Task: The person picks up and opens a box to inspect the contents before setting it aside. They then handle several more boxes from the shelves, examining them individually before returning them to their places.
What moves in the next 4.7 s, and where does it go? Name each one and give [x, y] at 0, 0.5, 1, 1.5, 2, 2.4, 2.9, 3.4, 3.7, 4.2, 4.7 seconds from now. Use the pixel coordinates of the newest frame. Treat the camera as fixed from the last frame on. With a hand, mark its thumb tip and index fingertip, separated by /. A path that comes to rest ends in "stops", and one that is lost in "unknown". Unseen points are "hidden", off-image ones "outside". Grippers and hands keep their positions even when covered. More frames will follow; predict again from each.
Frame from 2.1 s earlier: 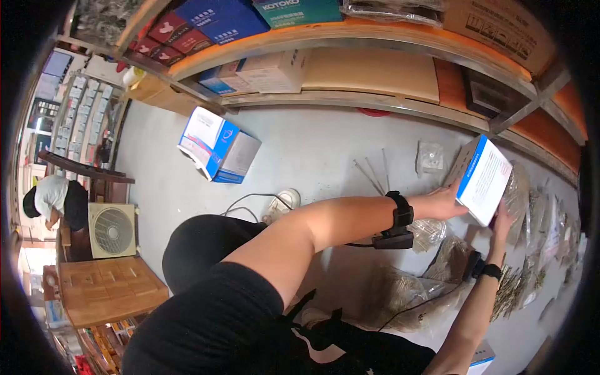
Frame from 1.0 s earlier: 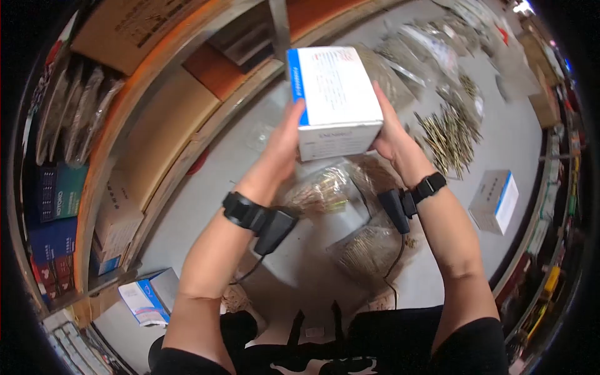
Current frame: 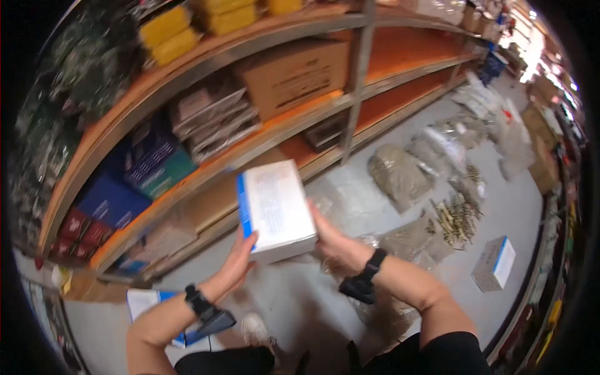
white DD862 box with blue stripe: [277, 210] [233, 201] [231, 198] [228, 197] [226, 199] [219, 197] [219, 187] [219, 184] [218, 175] [204, 158] [204, 157]
left hand: [258, 233]/[253, 223] [210, 211]/[207, 203] [209, 207]/[208, 207] [216, 212]/[223, 209] [224, 219]/[217, 213] [211, 205]/[213, 203] [222, 211]/[216, 210] [224, 213]/[220, 207] [220, 208]/[216, 202] [215, 186]/[212, 187] [222, 199]/[213, 184]
right hand: [311, 198]/[289, 203] [251, 172]/[241, 180] [264, 177]/[264, 190] [281, 204]/[288, 218] [257, 207]/[262, 190] [229, 182]/[235, 176] [243, 205]/[244, 187] [243, 206]/[243, 185] [241, 205]/[241, 182] [216, 190]/[216, 172] [214, 184]/[215, 166]

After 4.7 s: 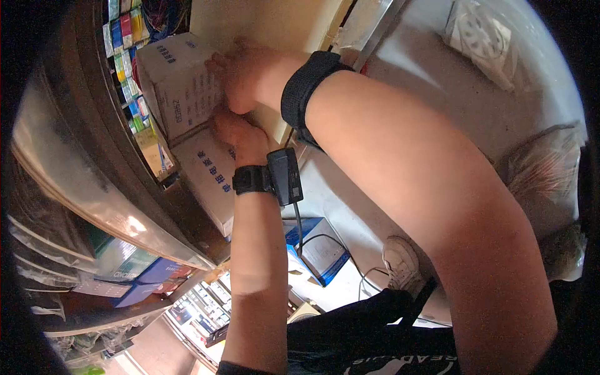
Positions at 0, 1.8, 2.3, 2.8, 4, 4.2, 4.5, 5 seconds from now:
left hand: [268, 102]/[238, 90] [282, 107]/[277, 100] unknown
right hand: [235, 94]/[216, 64] [543, 227]/[539, 198] unknown

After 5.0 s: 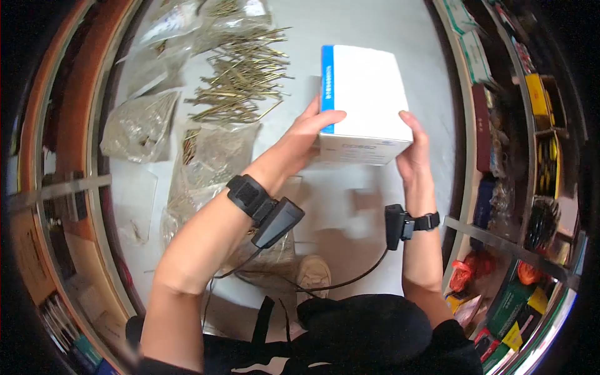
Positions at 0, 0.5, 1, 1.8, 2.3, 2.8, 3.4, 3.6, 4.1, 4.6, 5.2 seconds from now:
white DD862 box with blue stripe: [364, 105] [89, 249] [106, 315] [111, 320] [112, 316] [111, 316] [112, 322] stops
left hand: [344, 108]/[341, 95] [78, 317]/[74, 237] [130, 346]/[106, 320] [127, 332]/[123, 328] [128, 328]/[130, 323] [129, 329]/[129, 325] [129, 327]/[129, 321] [128, 328]/[128, 322] [127, 310]/[132, 313] [100, 276]/[104, 278] [85, 211]/[89, 210]
right hand: [406, 111]/[393, 106] [85, 228]/[107, 193] [100, 308]/[107, 297] [101, 315]/[98, 303] [109, 314]/[100, 301] [105, 316]/[99, 296] [101, 320]/[98, 297] [100, 322]/[98, 299] [114, 294]/[125, 297] [79, 209]/[88, 216] [79, 241]/[86, 240]

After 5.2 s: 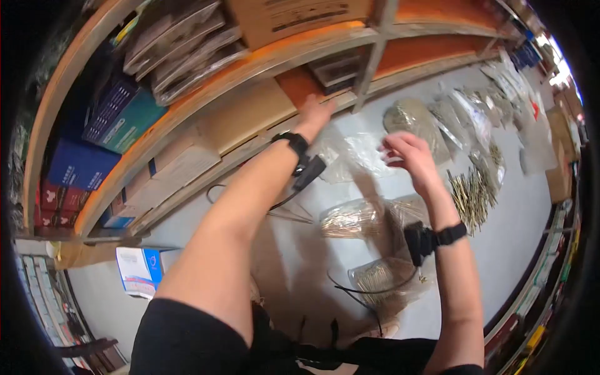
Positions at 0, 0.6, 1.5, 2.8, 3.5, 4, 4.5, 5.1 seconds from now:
electric meter with clear cover: [336, 71] [335, 66] [352, 70] [301, 139] [255, 126] [238, 111] [230, 125] [231, 120]
left hand: [332, 100]/[318, 99] [346, 78]/[343, 69] [349, 67]/[346, 69] [270, 178]/[281, 177] [235, 158]/[243, 161] [233, 141]/[242, 148] [214, 192]/[211, 193] [184, 189]/[171, 186]
right hand: [391, 140]/[385, 145] [395, 165]/[390, 166] [377, 141]/[374, 142] [343, 157]/[333, 152] [280, 130]/[280, 128] [262, 106]/[268, 105] [246, 114]/[256, 108] [252, 144]/[245, 127]

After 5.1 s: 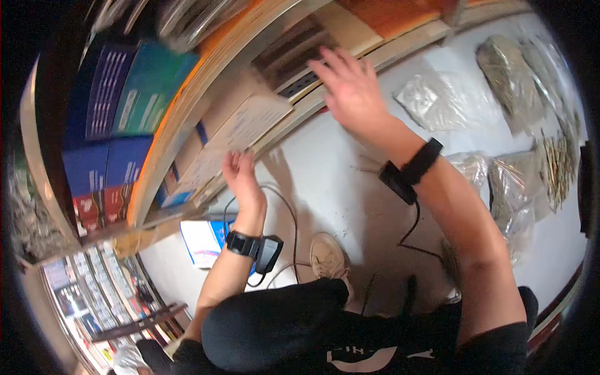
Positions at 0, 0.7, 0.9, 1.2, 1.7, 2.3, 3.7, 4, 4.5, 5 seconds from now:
electric meter with clear cover: [295, 58] [292, 41] [295, 40] [301, 48] [301, 48] [301, 48] [307, 60] [306, 60] [288, 69] [284, 67]
left hand: [247, 154]/[230, 151] [246, 155]/[231, 151] [247, 154]/[231, 150] [257, 150]/[243, 141] [295, 159]/[279, 152] [246, 151]/[220, 152] [244, 137]/[243, 135] [242, 138]/[245, 133] [240, 138]/[241, 139] [246, 140]/[248, 139]
right hand: [332, 86]/[319, 63] [339, 50]/[317, 45] [344, 49]/[325, 38] [378, 96]/[370, 88] [446, 140]/[441, 133] [312, 118]/[298, 92] [323, 56]/[316, 39] [326, 51]/[320, 39] [298, 74]/[285, 53] [291, 107]/[277, 74]

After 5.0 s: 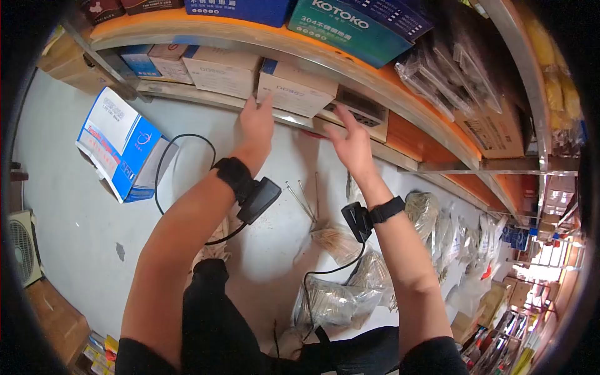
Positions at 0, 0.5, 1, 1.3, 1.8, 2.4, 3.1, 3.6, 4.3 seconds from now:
left hand: [269, 99]/[261, 96] [340, 139]/[327, 112] [356, 127]/[339, 104] [347, 130]/[331, 100] [274, 109]/[261, 96] [223, 125]/[225, 115] [109, 211]/[113, 210] [106, 325]/[98, 321] [111, 188]/[122, 184]
right hand: [332, 126]/[348, 103] [359, 110]/[378, 99] [366, 111]/[379, 108] [368, 117]/[381, 112] [299, 122]/[298, 126] [293, 123]/[288, 127] [224, 173]/[222, 172] [256, 163]/[254, 162] [145, 152]/[154, 143]

